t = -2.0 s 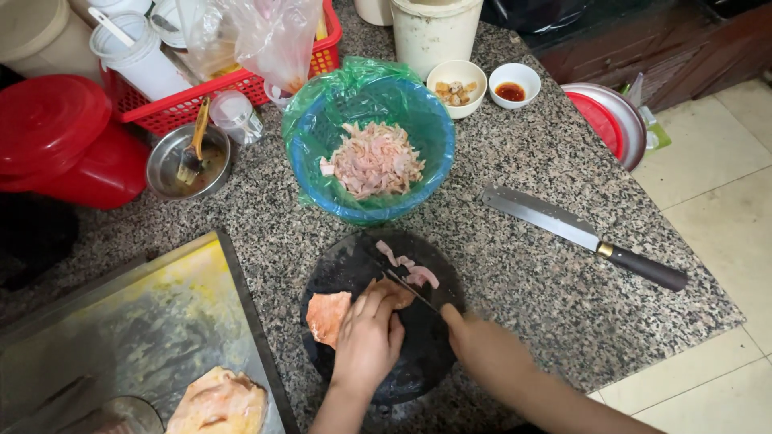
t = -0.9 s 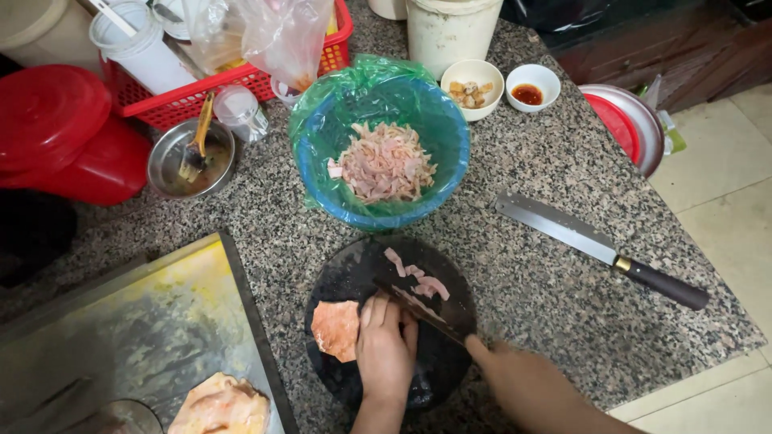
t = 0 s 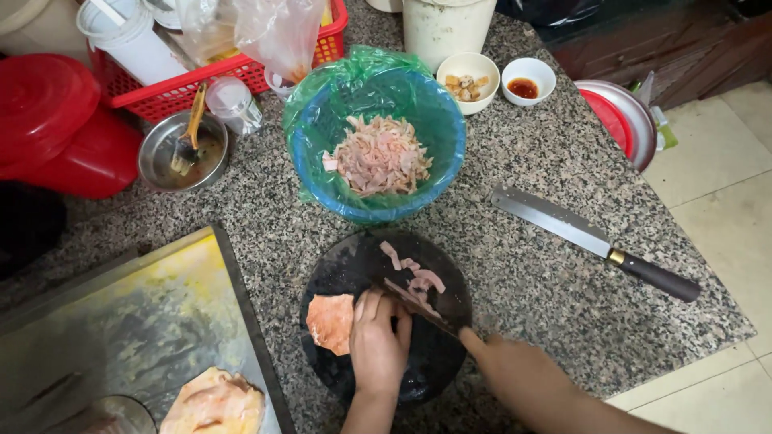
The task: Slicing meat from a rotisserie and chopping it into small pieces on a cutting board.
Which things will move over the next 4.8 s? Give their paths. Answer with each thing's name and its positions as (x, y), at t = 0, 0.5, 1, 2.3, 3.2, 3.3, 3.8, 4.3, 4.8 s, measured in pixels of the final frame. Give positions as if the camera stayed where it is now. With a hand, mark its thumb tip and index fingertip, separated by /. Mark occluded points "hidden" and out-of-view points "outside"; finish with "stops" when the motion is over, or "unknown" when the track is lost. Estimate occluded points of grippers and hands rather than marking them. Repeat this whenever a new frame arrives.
dark-bladed kitchen knife: (425, 311) (406, 304) (388, 293) (379, 291) (375, 288) (384, 292) (415, 305) (420, 317) (414, 317)
left hand: (399, 310)/(397, 313) (397, 313)/(396, 314) (398, 311)/(394, 309) (394, 315)/(396, 311) (396, 315)/(395, 314) (394, 318)/(393, 315) (395, 326)/(396, 312) (394, 318)/(392, 306) (392, 320)/(389, 307)
right hand: (496, 369)/(466, 337) (476, 360)/(449, 335) (452, 338)/(431, 318) (441, 334)/(427, 319) (433, 329)/(419, 311) (440, 335)/(425, 320) (470, 355)/(460, 345) (487, 374)/(464, 350) (476, 382)/(452, 345)

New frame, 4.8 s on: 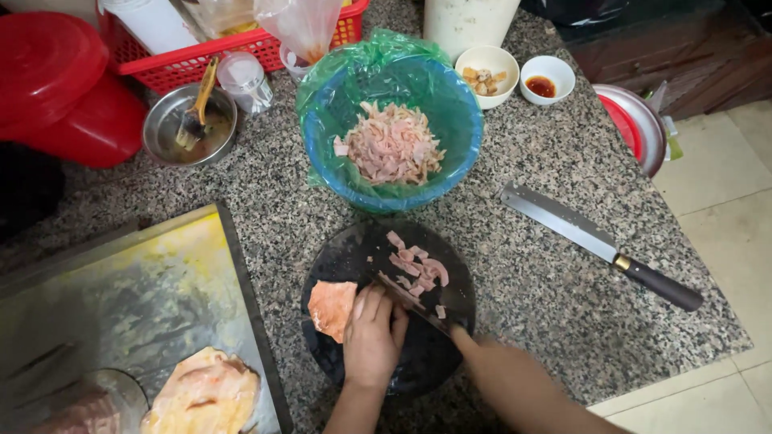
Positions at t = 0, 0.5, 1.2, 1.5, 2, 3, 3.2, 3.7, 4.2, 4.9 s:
dark-bladed kitchen knife: (419, 309) (407, 300) (397, 296) (391, 290) (387, 289) (413, 308) (420, 315) (414, 313) (414, 315) (382, 291)
left hand: (396, 309)/(394, 296) (397, 307)/(395, 302) (398, 311)/(394, 305) (398, 310)/(395, 306) (398, 313)/(395, 309) (400, 312)/(400, 297) (397, 311)/(394, 304) (396, 313)/(387, 312) (394, 314)/(389, 306) (391, 315)/(388, 316)
right hand: (477, 376)/(454, 339) (468, 353)/(437, 312) (455, 344)/(438, 324) (453, 350)/(434, 323) (442, 334)/(426, 320) (478, 364)/(452, 335) (495, 387)/(468, 352) (485, 380)/(458, 348) (483, 385)/(458, 353) (434, 336)/(423, 322)

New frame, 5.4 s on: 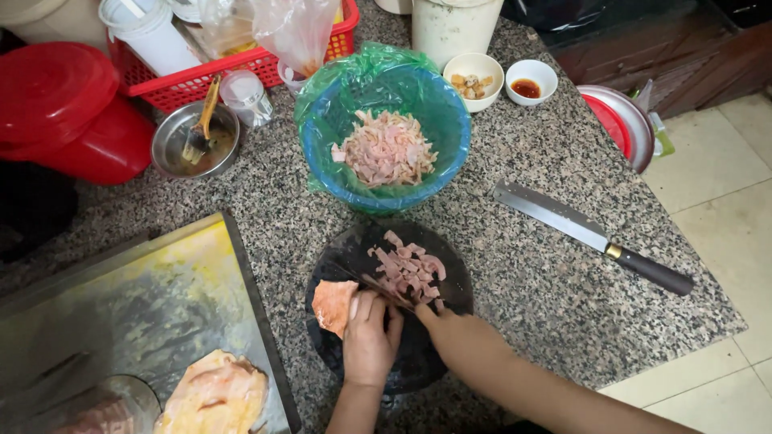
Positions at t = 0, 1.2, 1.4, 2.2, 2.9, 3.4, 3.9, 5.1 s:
dark-bladed kitchen knife: (381, 289) (399, 303) (374, 286) (381, 292) (407, 306) (372, 289) (376, 293) (417, 287)
pinkish-brown meat slice: hidden (381, 296) hidden hidden (382, 297) (375, 294) (372, 294) (395, 285)
left hand: (392, 311)/(388, 309) (387, 310)/(385, 306) (388, 310)/(387, 302) (385, 312)/(382, 310) (383, 312)/(383, 303) (380, 309)/(380, 300) (381, 311)/(379, 304) (392, 306)/(400, 290)
right hand: (442, 332)/(425, 313) (463, 357)/(440, 332) (432, 331)/(415, 315) (440, 346)/(412, 310) (454, 351)/(453, 340) (429, 337)/(418, 327) (433, 343)/(419, 330) (449, 337)/(455, 340)

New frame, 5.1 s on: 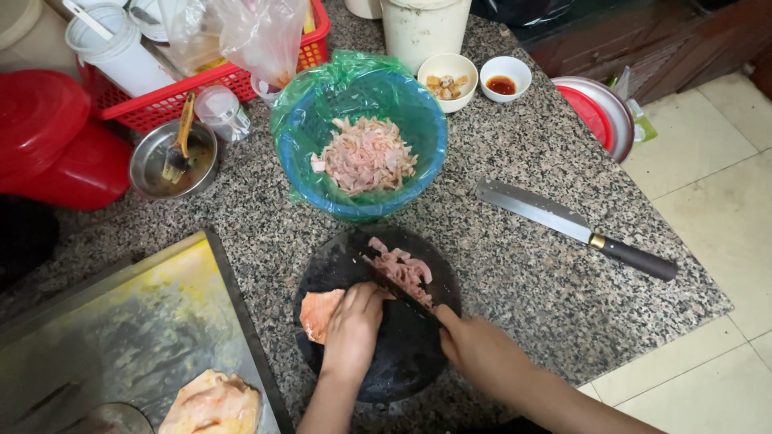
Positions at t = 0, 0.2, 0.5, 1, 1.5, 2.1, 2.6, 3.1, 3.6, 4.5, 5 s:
dark-bladed kitchen knife: (403, 292) (406, 298) (407, 303) (406, 313) (392, 304) (399, 309) (375, 288) (394, 307) (366, 285) (389, 297) (417, 296)
left hand: (380, 313)/(387, 295) (374, 308)/(373, 302) (381, 307)/(379, 296) (374, 312)/(375, 300) (375, 312)/(375, 298) (376, 312)/(375, 303) (373, 309)/(374, 301) (370, 313)/(373, 299) (370, 311)/(372, 300) (371, 310)/(371, 300) (360, 324)/(365, 303)
right hand: (437, 340)/(444, 342) (440, 344)/(448, 342) (450, 350)/(451, 347) (452, 356)/(452, 350) (438, 352)/(428, 332) (449, 353)/(445, 348) (416, 329)/(414, 319) (440, 348)/(438, 346) (412, 324)/(408, 308) (424, 340)/(420, 326) (461, 347)/(458, 339)

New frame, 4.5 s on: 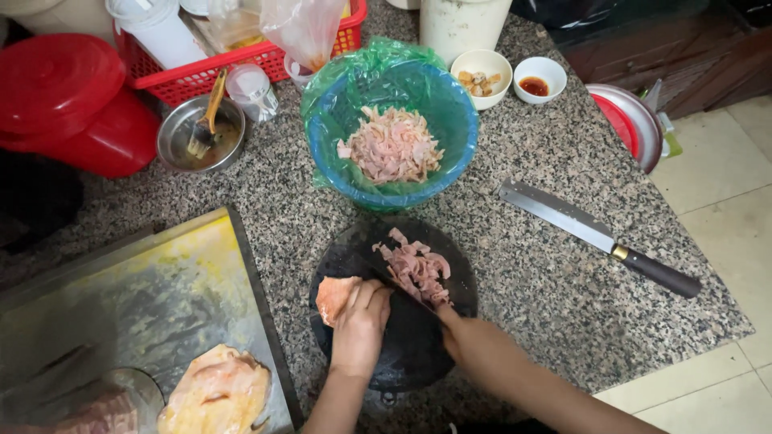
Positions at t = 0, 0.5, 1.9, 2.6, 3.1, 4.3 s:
dark-bladed kitchen knife: (408, 289) (437, 290) (434, 314) (409, 296) (387, 300) (381, 308)
orange-pink meat slice: (335, 299) (335, 299) (335, 299) (343, 299) (371, 316) (374, 320)
left hand: (389, 300)/(390, 291) (380, 312)/(385, 292) (384, 283)/(388, 258) (340, 323)/(341, 307) (390, 343)/(382, 337) (384, 323)/(380, 325)
right hand: (441, 335)/(437, 321) (478, 344)/(476, 337) (473, 358)/(467, 336) (443, 345)/(439, 329) (440, 353)/(432, 322) (450, 364)/(424, 333)

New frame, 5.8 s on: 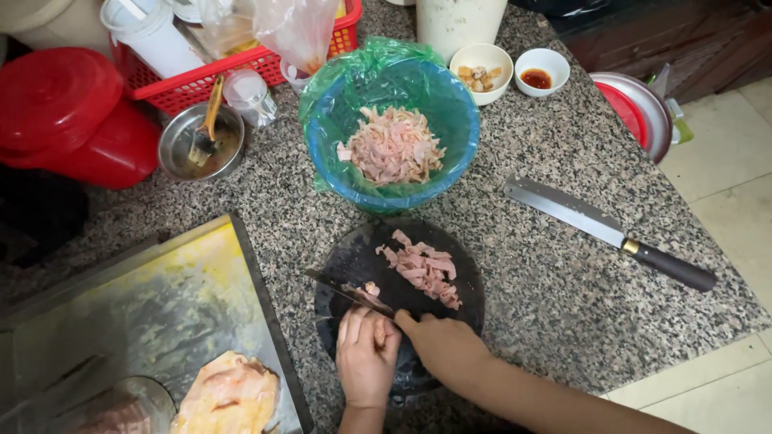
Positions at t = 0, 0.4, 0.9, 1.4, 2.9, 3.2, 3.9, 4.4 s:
dark-bladed kitchen knife: (358, 297) (381, 311) (389, 315) (397, 320) (394, 324) (385, 317) (392, 324) (420, 308)
right hand: (420, 338)/(406, 321) (445, 354)/(424, 331) (453, 361)/(430, 337) (457, 364)/(438, 342) (455, 379)/(423, 335) (448, 369)/(425, 339) (460, 376)/(436, 356) (452, 351)/(456, 347)

